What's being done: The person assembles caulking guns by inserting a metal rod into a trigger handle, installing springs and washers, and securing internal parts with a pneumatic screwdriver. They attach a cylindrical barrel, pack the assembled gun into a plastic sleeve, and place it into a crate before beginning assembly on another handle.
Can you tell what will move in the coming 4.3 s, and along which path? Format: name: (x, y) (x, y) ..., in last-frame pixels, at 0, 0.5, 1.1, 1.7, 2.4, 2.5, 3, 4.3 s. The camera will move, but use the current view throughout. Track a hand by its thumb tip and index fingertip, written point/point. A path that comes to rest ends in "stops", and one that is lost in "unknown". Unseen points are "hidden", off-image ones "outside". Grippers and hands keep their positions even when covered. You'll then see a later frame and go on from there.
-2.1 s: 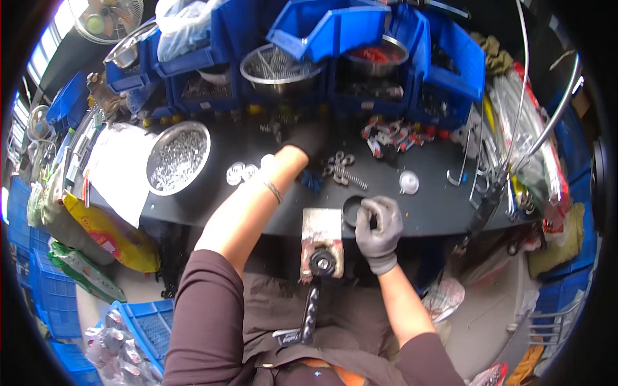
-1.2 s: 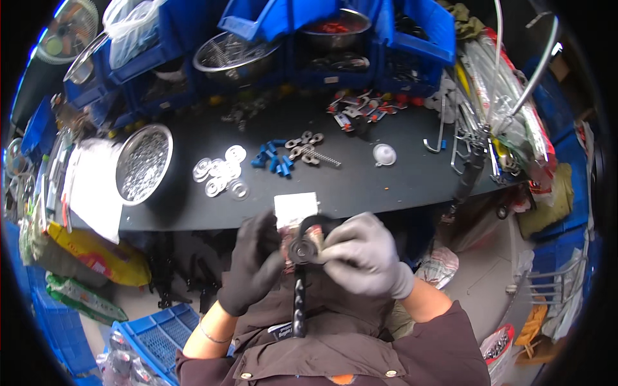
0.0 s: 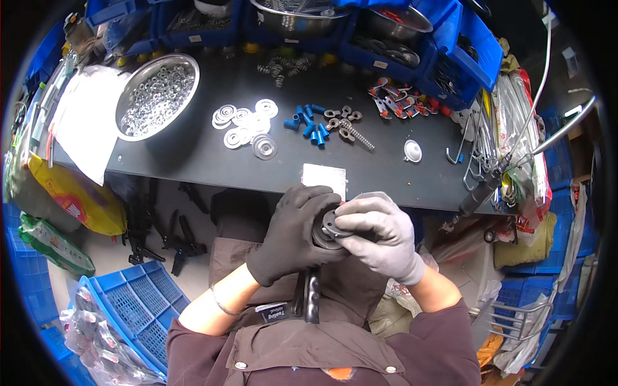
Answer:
black round cap: (328, 230) (337, 228) (340, 232) (331, 232) (326, 214) (326, 216) (328, 225) (332, 222)
pneumatic screwdriver: (481, 193) (481, 193) (481, 193) (481, 193) (481, 193) (481, 193) (482, 188) (457, 189)
black caulking gun handle: (312, 292) (320, 295) (322, 297) (313, 298) (311, 303) (303, 306) (312, 303) (312, 303)
left hand: (343, 249)/(337, 198) (349, 250)/(342, 198) (347, 249)/(344, 200) (341, 252)/(337, 198) (310, 269)/(324, 242) (303, 268)/(315, 243) (319, 264)/(325, 242) (321, 266)/(327, 245)
right hand: (346, 239)/(341, 223) (346, 238)/(350, 224) (345, 250)/(340, 229) (337, 258)/(332, 236) (341, 242)/(336, 235) (343, 234)/(346, 227) (463, 195)/(477, 191) (467, 254)/(398, 210)

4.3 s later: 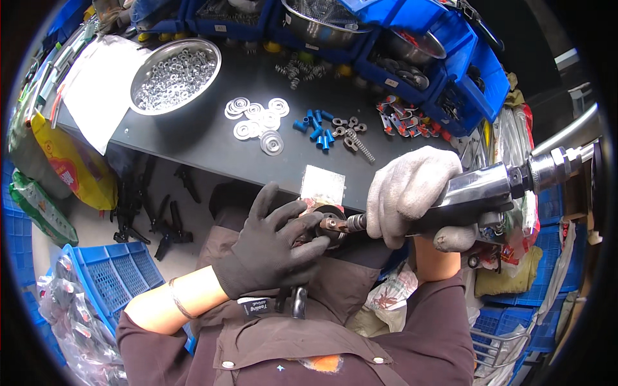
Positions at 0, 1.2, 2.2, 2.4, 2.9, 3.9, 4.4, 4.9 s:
black round cap: (328, 224) (327, 229) (329, 227) (330, 226) (333, 229) (329, 222) (336, 252) hidden
pneumatic screwdriver: (454, 198) (433, 202) (408, 219) (422, 201) (423, 227) (420, 188) (422, 186) (436, 170)
black caulking gun handle: (299, 301) (301, 289) (304, 284) (303, 285) (304, 290) (303, 280) (298, 288) (298, 288)
left hand: (311, 265)/(320, 245) (340, 256)/(339, 205) (339, 253)/(338, 206) (338, 254)/(336, 201) (340, 253)/(338, 208) (338, 249)/(335, 201) (377, 252)/(361, 198) (457, 232)/(407, 235)
right hand: (458, 257)/(400, 210) (389, 223)/(389, 147) (359, 230)/(360, 175) (369, 209)/(374, 154) (360, 226)/(365, 173) (366, 193)/(382, 148) (378, 186)/(395, 152) (362, 168)/(390, 151)

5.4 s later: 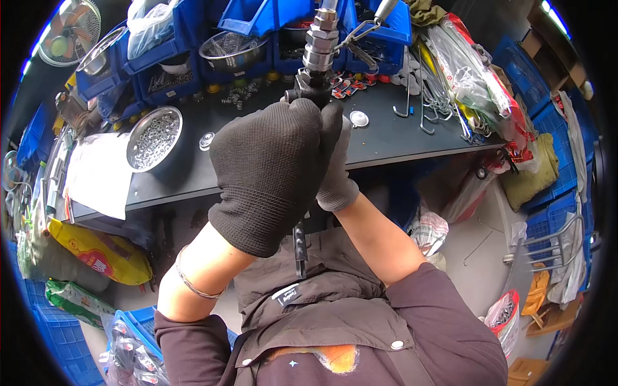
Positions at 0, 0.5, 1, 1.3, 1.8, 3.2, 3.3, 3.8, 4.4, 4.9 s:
black round cap: hidden hidden hidden (305, 188) (310, 192) (306, 192) (304, 192) (297, 198) stops
pneumatic screwdriver: (311, 94) (318, 91) (315, 89) (286, 115) (254, 107) (288, 99) (320, 90) (436, 148) (416, 116) (416, 116)
left hand: (333, 116)/(297, 138) (339, 120)/(303, 134) (312, 147)/(291, 123) (320, 210)/(296, 161) (327, 209)/(309, 172) (322, 210)/(306, 171) (321, 211)/(303, 169) (314, 212)/(302, 174) stops
right hand: (272, 125)/(284, 106) (272, 121)/(289, 99) (279, 123)/(288, 102) (282, 142)/(282, 105) (294, 148)/(287, 113) (296, 134)/(300, 100) (326, 130)/(328, 93) (421, 160)/(430, 155) (278, 231)/(283, 221) (271, 235)/(272, 226)

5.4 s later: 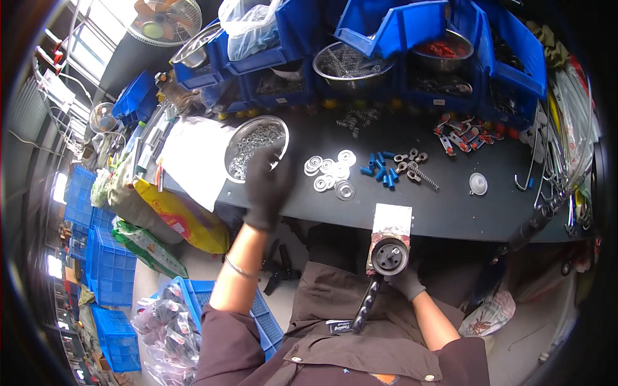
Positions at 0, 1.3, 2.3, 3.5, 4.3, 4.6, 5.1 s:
left hand: (288, 162)/(283, 145) (385, 239)/(388, 241) (373, 273)/(397, 261) (391, 260)/(400, 247) (379, 248)/(386, 231) (337, 199)/(331, 183) (343, 194)/(333, 187)
right hand: (378, 269)/(380, 259) (387, 257)/(399, 238) (394, 263)/(388, 241) (430, 271)/(418, 258) (458, 230)/(442, 252) (411, 248)/(405, 245) (411, 231)/(400, 245)

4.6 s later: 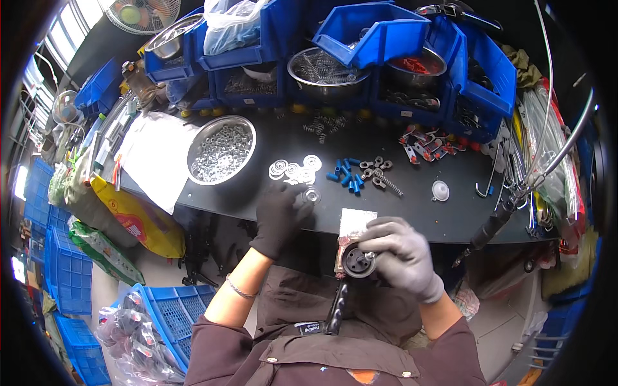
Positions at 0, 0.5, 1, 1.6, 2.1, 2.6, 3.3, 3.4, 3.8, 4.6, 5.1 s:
silver disc washer: hidden hidden (322, 223) (301, 182) hidden hidden (360, 258) (365, 259) (365, 253) hidden hidden
white plunger disc: (440, 190) (440, 190) (440, 190) (440, 188) (439, 192) (420, 195) (420, 198) (422, 198) (420, 196) (368, 253) (370, 257)
left hand: (307, 202)/(302, 186) (312, 197)/(302, 190) (318, 241)/(329, 234) (293, 181)/(294, 174) (311, 189)/(306, 176) (307, 191)/(306, 183) (350, 270)/(364, 263) (352, 274)/(366, 266) (238, 155)/(245, 136) (284, 166)/(286, 153) (349, 266)/(368, 254)
right hand: (388, 250)/(381, 247) (389, 234)/(377, 247) (409, 224)/(392, 247) (437, 193)/(437, 198) (443, 195)/(445, 195) (418, 204)/(429, 184) (417, 207)/(427, 189) (420, 208)/(429, 190) (419, 205)/(427, 187) (363, 276)/(369, 239) (367, 276)/(364, 239)

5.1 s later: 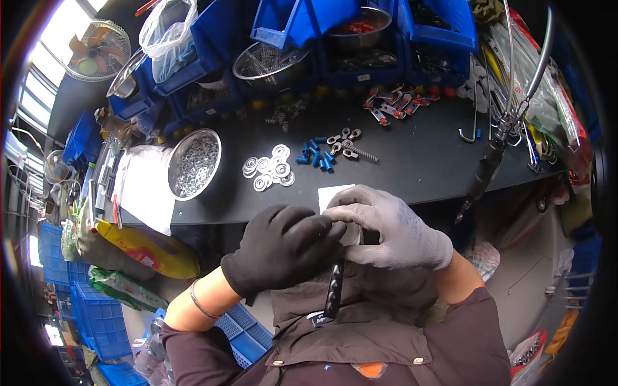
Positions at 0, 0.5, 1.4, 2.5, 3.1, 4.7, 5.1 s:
metal rod: hidden hidden hidden hidden hidden (258, 129) (199, 156)
white plunger disc: (348, 233) (350, 224) (347, 232) (345, 235) (350, 229) (227, 66) hidden
left hand: (328, 246)/(340, 230) (330, 233)/(335, 217) (333, 238)/(340, 215) (318, 245)/(334, 219) (327, 201)/(328, 195) (332, 229)/(326, 216) (303, 239)/(302, 225)
right hand: (347, 253)/(334, 216) (345, 243)/(335, 202) (353, 249)/(332, 211) (367, 240)/(350, 217) (388, 215)/(381, 206) (515, 249)/(513, 241) (438, 354)/(439, 355)

